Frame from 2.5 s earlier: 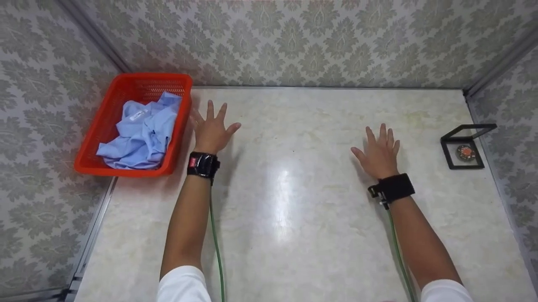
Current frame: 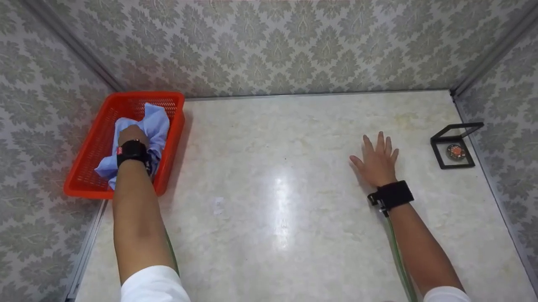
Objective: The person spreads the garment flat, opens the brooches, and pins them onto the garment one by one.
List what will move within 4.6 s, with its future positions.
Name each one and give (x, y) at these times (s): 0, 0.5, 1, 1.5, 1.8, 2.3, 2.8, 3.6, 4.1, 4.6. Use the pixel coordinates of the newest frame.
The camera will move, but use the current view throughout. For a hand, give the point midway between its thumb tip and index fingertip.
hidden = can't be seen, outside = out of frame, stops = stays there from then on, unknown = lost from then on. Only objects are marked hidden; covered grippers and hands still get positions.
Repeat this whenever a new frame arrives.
light blue short-sleeved shirt: (148, 137) (145, 106) (175, 68) (247, 95) (271, 110) (296, 138) (296, 146) (292, 149) (295, 151) (300, 154)
left hand: (136, 133) (119, 94) (153, 69) (215, 85) (243, 102) (279, 129) (295, 149) (267, 134) (276, 138) (287, 135)

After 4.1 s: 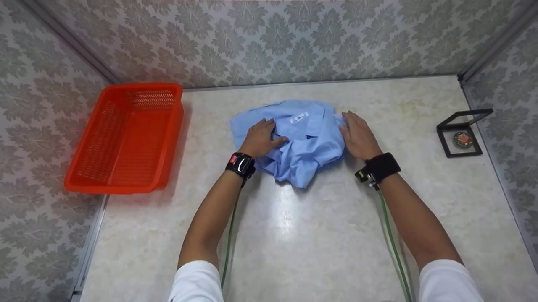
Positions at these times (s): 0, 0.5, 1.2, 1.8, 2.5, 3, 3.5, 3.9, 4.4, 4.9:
light blue short-sleeved shirt: (297, 142) (303, 145) (307, 151) (306, 150) (308, 154) (309, 156) stops
left hand: (277, 129) (288, 125) (298, 128) (280, 131) (273, 150) (277, 164) (289, 186) (289, 188) (265, 156) (272, 150)
right hand: (337, 118) (329, 115) (308, 128) (314, 126) (323, 118) (325, 112) (327, 108) (334, 108) (372, 133) (367, 136)

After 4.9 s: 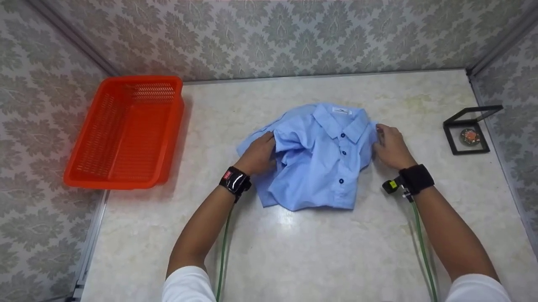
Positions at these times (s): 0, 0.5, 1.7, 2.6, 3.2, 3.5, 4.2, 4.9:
left hand: (274, 145) (282, 136) (252, 131) (306, 128) (315, 135) (310, 133) (303, 120) (299, 118)
right hand: (371, 132) (353, 126) (365, 124) (369, 128) (367, 129) (368, 128) (373, 135) (387, 129)

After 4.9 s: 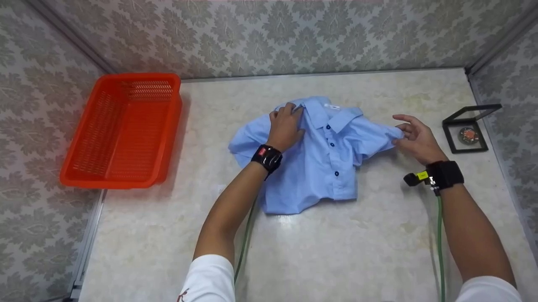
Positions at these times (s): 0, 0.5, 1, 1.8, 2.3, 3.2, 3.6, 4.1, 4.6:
left hand: (299, 117) (297, 117) (296, 117) (296, 119) (289, 117) (304, 119) (310, 123) (263, 116) (244, 136)
right hand: (387, 128) (398, 127) (399, 127) (392, 138) (403, 147) (349, 112) (306, 111) (314, 110) (317, 109)

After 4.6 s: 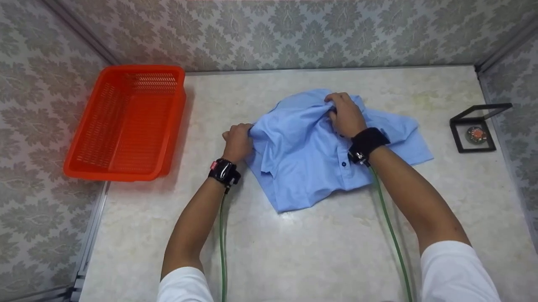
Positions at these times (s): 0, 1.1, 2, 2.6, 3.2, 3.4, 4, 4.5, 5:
light blue short-sleeved shirt: (316, 150) (320, 150) (325, 152) stops
left hand: (248, 131) (284, 135) (290, 173) (292, 192) (295, 184) (290, 173) (284, 132) (276, 116) (270, 126)
right hand: (322, 105) (318, 108) (322, 101) (327, 92) (329, 106) (328, 109) (329, 113) unknown

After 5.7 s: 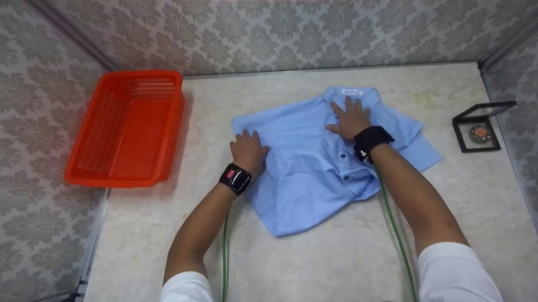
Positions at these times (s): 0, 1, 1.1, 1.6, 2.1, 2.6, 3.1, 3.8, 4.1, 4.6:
light blue short-sleeved shirt: (327, 156) (329, 156) (329, 156) (329, 155) (328, 156) (324, 152) (322, 148) stops
left hand: (258, 139) (315, 123) (320, 122) (328, 119) unknown
right hand: (324, 113) (385, 104) (392, 110) (404, 126) (408, 133) (395, 128) (390, 121) (391, 112) (383, 109) (328, 110)

